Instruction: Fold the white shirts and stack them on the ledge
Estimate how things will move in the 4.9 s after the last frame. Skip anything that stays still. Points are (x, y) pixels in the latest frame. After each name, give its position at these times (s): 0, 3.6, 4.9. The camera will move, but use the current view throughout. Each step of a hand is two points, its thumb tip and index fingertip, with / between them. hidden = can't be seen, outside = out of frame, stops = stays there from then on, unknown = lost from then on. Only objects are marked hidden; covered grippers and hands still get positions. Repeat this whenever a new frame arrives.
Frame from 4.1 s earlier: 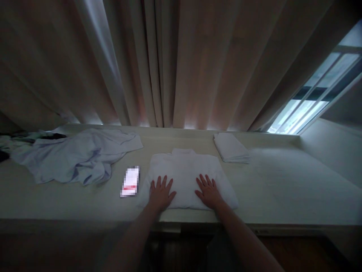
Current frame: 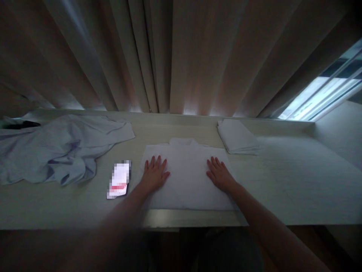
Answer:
white collared shirt: (185, 175) (156, 181) (161, 185)
left hand: (169, 173)/(166, 160) (134, 188)/(130, 179) (134, 206)/(133, 187)
right hand: (208, 173)/(208, 161) (170, 195)/(175, 180) (188, 218)/(184, 196)

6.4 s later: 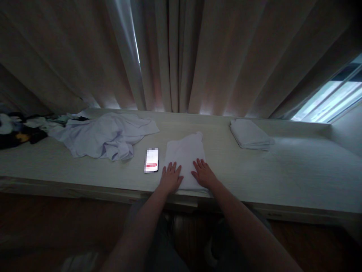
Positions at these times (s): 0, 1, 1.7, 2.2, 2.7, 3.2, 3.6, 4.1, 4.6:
white collared shirt: (186, 162) (197, 165) (196, 162) (196, 162) (197, 160) (197, 161) stops
left hand: (181, 177)/(181, 167) (173, 185)/(175, 178) (188, 179)/(187, 169) (190, 182)/(189, 172) (194, 171)/(193, 161) unknown
right hand: (193, 172)/(194, 162) (182, 181)/(179, 175) (195, 178)/(194, 168) (201, 179)/(201, 167) (203, 173)/(204, 162) (203, 171)/(204, 161) (194, 156)/(192, 149) (202, 143)/(204, 138) (189, 153)/(188, 147)

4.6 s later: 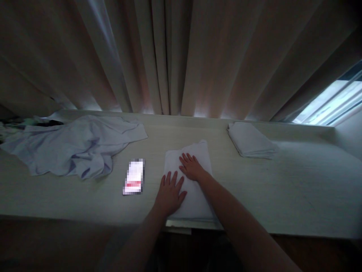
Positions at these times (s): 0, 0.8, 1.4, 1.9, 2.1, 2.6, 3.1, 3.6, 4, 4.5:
white collared shirt: (189, 181) (192, 182) (194, 195) (196, 195) (196, 195) (195, 179) (192, 177) stops
right hand: (180, 167)/(180, 158) (203, 191)/(202, 176) (232, 207)/(219, 198) (229, 214)/(216, 203) (228, 214)/(217, 203) (222, 185)/(218, 188) (216, 174)/(215, 172) (199, 181)/(199, 167) unknown

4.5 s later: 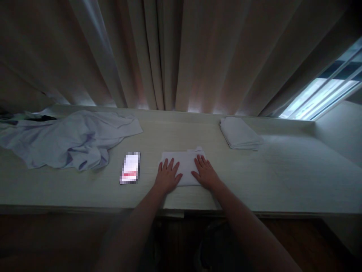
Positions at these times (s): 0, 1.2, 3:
right hand: (193, 172)/(196, 159) (199, 161)/(198, 165) unknown

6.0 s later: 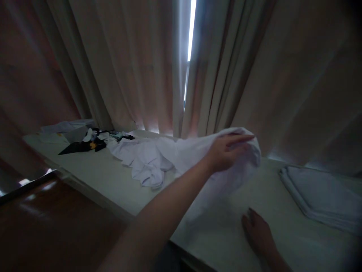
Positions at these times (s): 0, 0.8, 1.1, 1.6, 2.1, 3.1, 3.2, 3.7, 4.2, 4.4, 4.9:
white collared shirt: (218, 170) (257, 228) (248, 223) (250, 238) (255, 252) (259, 256) (259, 257) (283, 258) outside hidden hidden
left hand: (246, 148)/(250, 136) (228, 217)/(228, 211) (229, 214)/(229, 214) (248, 209)/(245, 203) (255, 217)/(252, 221) (228, 213)/(228, 209) (224, 210)/(226, 206) (245, 178)/(239, 171) unknown

